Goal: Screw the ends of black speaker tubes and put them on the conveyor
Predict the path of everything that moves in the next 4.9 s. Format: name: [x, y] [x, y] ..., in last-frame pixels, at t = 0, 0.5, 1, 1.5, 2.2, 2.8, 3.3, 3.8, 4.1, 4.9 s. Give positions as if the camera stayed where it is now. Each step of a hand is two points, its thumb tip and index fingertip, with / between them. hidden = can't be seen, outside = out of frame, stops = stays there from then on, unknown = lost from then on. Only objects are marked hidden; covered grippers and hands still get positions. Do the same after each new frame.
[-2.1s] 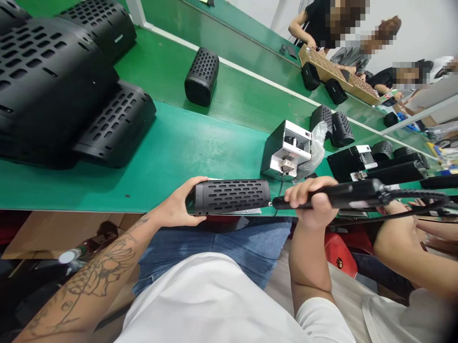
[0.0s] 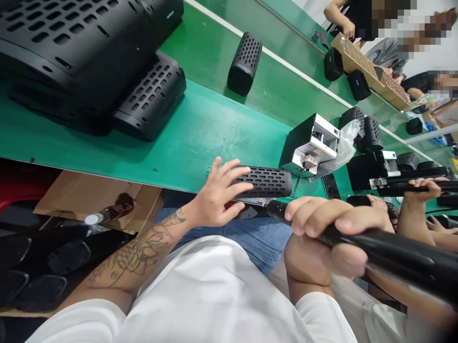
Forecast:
black perforated speaker tube: [256, 182] [254, 182] [254, 183] [253, 182] [255, 183] [248, 182] [245, 182] [253, 189] [253, 192] [252, 179]
black electric screwdriver: [345, 212] [332, 203] [324, 200] [372, 155] [369, 219] [290, 194] [284, 197] [367, 154] [362, 159] [360, 199]
left hand: [240, 204]/[249, 190] [231, 199]/[235, 163] [231, 199]/[236, 165] [230, 197]/[235, 164] [230, 199]/[235, 164] [232, 201]/[237, 164] [233, 200]/[235, 165] [235, 237]/[247, 223] [239, 203]/[271, 188] [253, 195]/[250, 165]

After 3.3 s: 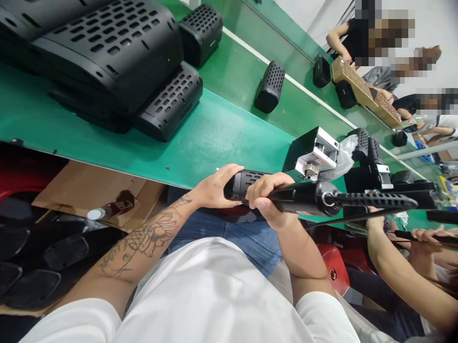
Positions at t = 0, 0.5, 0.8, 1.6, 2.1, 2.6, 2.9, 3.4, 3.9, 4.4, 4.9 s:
black perforated speaker tube: [252, 185] [258, 192] [259, 195] [258, 182] [258, 183] [259, 183] [262, 183] [257, 184] [263, 184] stops
black electric screwdriver: [297, 197] [367, 165] [362, 169] [361, 204] [354, 203] [388, 186] [362, 169] [364, 171] [401, 213] [407, 247] [397, 256]
left hand: [239, 202]/[243, 168] [238, 238]/[253, 224] [245, 205]/[277, 192] [258, 198]/[257, 169] [258, 197]/[258, 171] [260, 198]/[262, 169] [251, 192]/[255, 166] [239, 197]/[239, 159] [255, 197]/[261, 185] [268, 208]/[271, 209] [261, 212]/[271, 205]
right hand: [253, 209]/[264, 198] [371, 147]/[360, 157] [363, 155]/[354, 163] [342, 193]/[340, 195] [325, 199]/[327, 201] [377, 171]/[366, 175] [360, 153]/[352, 161] [364, 155]/[356, 163] [417, 205]/[399, 199] [451, 270]/[425, 245] [395, 271]/[373, 250]

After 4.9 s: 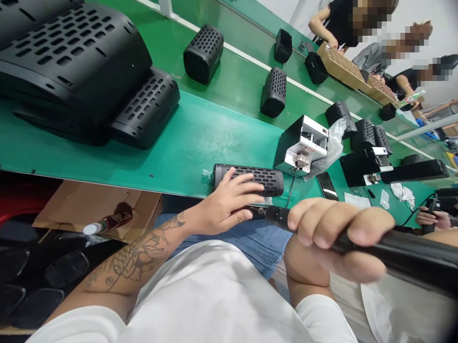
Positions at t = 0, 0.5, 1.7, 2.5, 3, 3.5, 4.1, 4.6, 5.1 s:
black perforated speaker tube: [248, 181] [246, 182] [247, 182] [246, 182] [248, 182] [245, 183] [244, 181] [241, 117] [260, 85]
black electric screwdriver: [369, 243] [316, 187] [367, 167] [351, 149] [367, 182] [274, 184] [261, 186] [366, 197] [309, 189]
left hand: [247, 210]/[257, 202] [227, 198]/[227, 160] [227, 197]/[227, 164] [228, 198]/[227, 164] [229, 199]/[228, 164] [231, 200]/[230, 163] [232, 200]/[229, 162] [234, 138]/[213, 114] [265, 102]/[250, 83]
right hand: [364, 260]/[346, 239] [283, 183]/[290, 186] [350, 154]/[343, 159] [347, 133]/[343, 145] [361, 168]/[345, 171] [234, 197]/[249, 186] [216, 207]/[231, 193] [370, 220]/[341, 197] [313, 192]/[300, 189]

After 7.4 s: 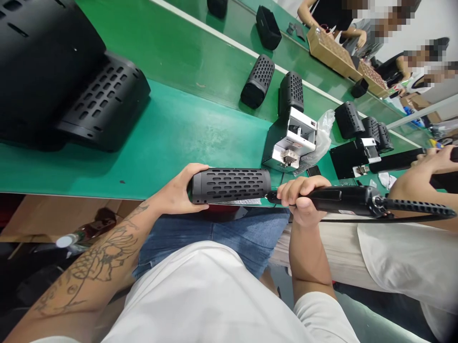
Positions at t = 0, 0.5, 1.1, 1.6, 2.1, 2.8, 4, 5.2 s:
black electric screwdriver: [327, 198] [321, 196] [350, 151] [351, 161] [292, 198] [287, 201] [328, 208] [226, 210]
left hand: [206, 203]/[208, 167] [207, 205]/[209, 168] [207, 202]/[207, 167] [209, 202]/[208, 166] [210, 205]/[209, 167] [210, 204]/[209, 166] [210, 206]/[208, 166] [214, 208]/[210, 166]
right hand: [296, 199]/[302, 195] [293, 202]/[299, 196] [350, 136]/[340, 143] [351, 151]/[337, 151] [278, 212]/[267, 195] [258, 217]/[262, 205] [343, 210]/[309, 193] [180, 236]/[201, 215]

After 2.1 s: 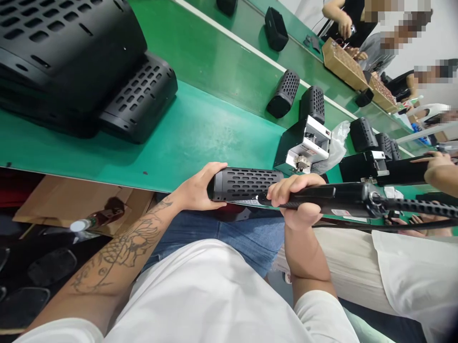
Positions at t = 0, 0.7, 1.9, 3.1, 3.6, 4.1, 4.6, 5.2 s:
black perforated speaker tube: [247, 185] [247, 185] [248, 186] [242, 186] [242, 187] [249, 195] [250, 183] [249, 184]
black electric screwdriver: [323, 198] [317, 201] [360, 210] [268, 202] [311, 205] [357, 157] [375, 172] [363, 159]
left hand: [224, 202]/[228, 166] [224, 201]/[227, 164] [223, 203]/[227, 164] [227, 205]/[230, 164] [230, 209]/[220, 176] [227, 215]/[260, 213] [256, 200]/[261, 171] [226, 197]/[223, 157]
right hand: [312, 210]/[294, 195] [290, 213]/[288, 203] [376, 212]/[340, 195] [223, 223]/[237, 207] [282, 227]/[271, 203] [356, 139]/[345, 149] [385, 158]/[368, 161] [360, 145]/[349, 152]

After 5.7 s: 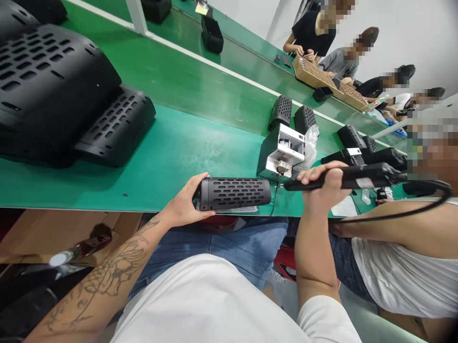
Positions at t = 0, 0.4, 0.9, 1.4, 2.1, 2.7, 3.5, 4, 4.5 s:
black electric screwdriver: [340, 178] [319, 201] [310, 196] [310, 200] [321, 166] [286, 201] [304, 192] [317, 161] [302, 210]
right hand: [334, 168]/[324, 170] [307, 196]/[303, 193] [288, 194]/[292, 195] [296, 201]/[296, 198] [322, 152]/[316, 160] [261, 199]/[267, 200] [291, 192]/[286, 188] [311, 145]/[308, 154] [283, 216]/[276, 205]

